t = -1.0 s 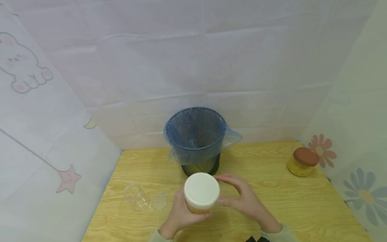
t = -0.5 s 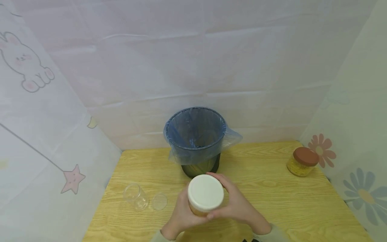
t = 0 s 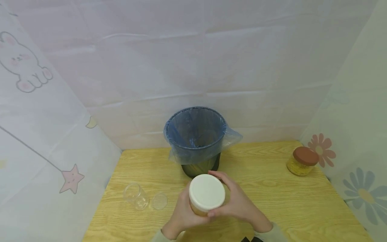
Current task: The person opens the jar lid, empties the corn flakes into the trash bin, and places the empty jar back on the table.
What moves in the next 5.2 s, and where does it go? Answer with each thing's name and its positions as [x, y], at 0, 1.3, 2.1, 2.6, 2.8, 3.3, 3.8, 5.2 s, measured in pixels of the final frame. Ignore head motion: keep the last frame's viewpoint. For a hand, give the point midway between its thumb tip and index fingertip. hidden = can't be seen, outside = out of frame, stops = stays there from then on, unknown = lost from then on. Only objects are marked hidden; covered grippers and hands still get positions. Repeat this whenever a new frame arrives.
right hand: [213, 193] [214, 196] [217, 194] [226, 185] [227, 183] [223, 188] [214, 196] [224, 188]

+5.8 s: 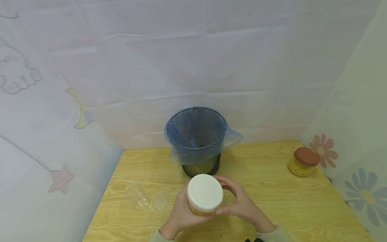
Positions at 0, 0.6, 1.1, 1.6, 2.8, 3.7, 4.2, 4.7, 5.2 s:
clear plastic jar: [201, 210] [203, 211] [203, 210] [202, 201] [190, 190] [173, 172] [161, 157] [154, 149] [148, 141]
white jar lid: [205, 192] [208, 193] [211, 191] [220, 182] [227, 181] [228, 183] stops
left hand: [211, 198] [214, 199] [215, 200] [213, 199] [197, 191] [181, 173] [169, 158] [161, 150] [155, 142]
right hand: [218, 195] [214, 196] [216, 192] [225, 184] [231, 180] stops

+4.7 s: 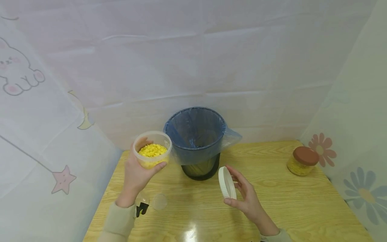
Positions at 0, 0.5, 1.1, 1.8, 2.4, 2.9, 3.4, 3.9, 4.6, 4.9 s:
clear plastic jar: [152, 150] [147, 141] [139, 130] [151, 125] [161, 128] [167, 127] [170, 128] [172, 128] stops
left hand: [160, 151] [153, 142] [146, 130] [157, 124] [166, 128] [171, 127] [174, 127] [176, 128] stops

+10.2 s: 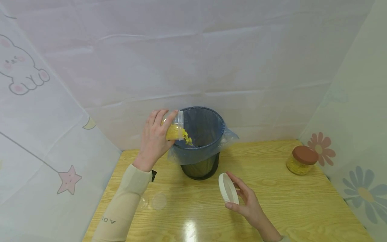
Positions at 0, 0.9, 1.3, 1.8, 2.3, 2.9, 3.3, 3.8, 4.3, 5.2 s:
clear plastic jar: [173, 126] [174, 125] [173, 125] [174, 125] [174, 125] [175, 125] [175, 125] [176, 126] [178, 126] [181, 127]

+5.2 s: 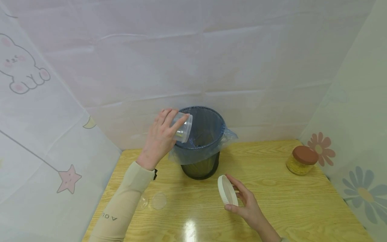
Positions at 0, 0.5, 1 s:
clear plastic jar: [181, 126] [182, 126] [178, 116]
left hand: [184, 126] [184, 125] [182, 117]

